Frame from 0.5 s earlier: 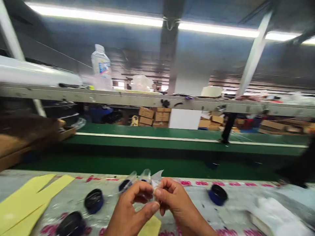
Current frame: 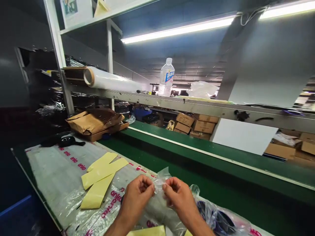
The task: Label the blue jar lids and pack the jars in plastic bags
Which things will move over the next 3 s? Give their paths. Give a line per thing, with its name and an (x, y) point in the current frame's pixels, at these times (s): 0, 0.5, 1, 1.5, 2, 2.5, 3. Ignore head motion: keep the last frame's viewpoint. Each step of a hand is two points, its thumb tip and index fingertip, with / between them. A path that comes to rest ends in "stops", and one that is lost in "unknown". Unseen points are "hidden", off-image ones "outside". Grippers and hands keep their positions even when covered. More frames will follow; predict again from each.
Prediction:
blue jar with black lid: (144, 189) (144, 189) (144, 189) (143, 192) (146, 190) (146, 186) (145, 171)
small clear plastic bag: (160, 184) (143, 174) (145, 177) (148, 182) (150, 182) (149, 180) (145, 168)
left hand: (152, 184)/(152, 189) (130, 178)/(137, 176) (131, 190)/(137, 188) (133, 189)/(137, 192) (134, 189)/(137, 193) (135, 188)/(137, 186) (143, 179)/(140, 178)
right hand: (162, 183)/(165, 190) (152, 176)/(150, 177) (154, 188)/(152, 190) (151, 199)/(152, 200) (151, 199)/(151, 200) (151, 195)/(150, 198) (152, 175)/(151, 177)

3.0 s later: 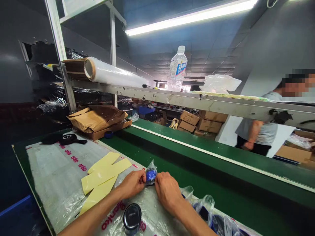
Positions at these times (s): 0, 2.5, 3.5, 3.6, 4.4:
blue jar with black lid: (151, 176) (181, 208) stops
small clear plastic bag: (151, 172) (183, 204) stops
small clear plastic bag: hidden outside (136, 189) (134, 197) (133, 212)
left hand: (148, 184)/(145, 183) outside (119, 195)/(128, 191) (115, 205)/(127, 200) (118, 231)/outside
right hand: (159, 181)/(157, 183) outside (153, 190)/(149, 195) (152, 195)/(145, 196) (147, 228)/(143, 231)

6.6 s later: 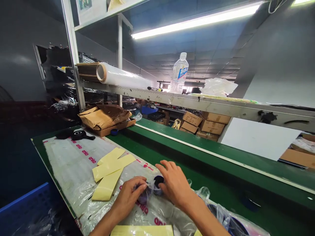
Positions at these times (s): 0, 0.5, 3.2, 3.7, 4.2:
left hand: (145, 187)/(148, 187) (146, 185)/(144, 185) outside unknown
right hand: (162, 184)/(156, 169) (161, 182)/(158, 178) unknown

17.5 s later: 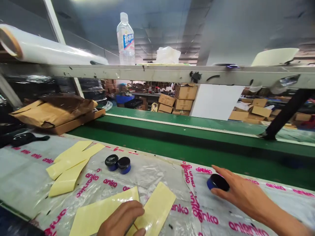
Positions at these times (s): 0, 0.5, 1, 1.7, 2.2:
yellow label sheet: hidden hidden (106, 214) (122, 219) (132, 201)
yellow label sheet: (155, 210) (147, 214) (133, 233) stops
right hand: (216, 185)/(212, 168) (164, 211)/(161, 215) (141, 202)/(131, 188) (142, 193)/(137, 186) (156, 186)/(155, 180)

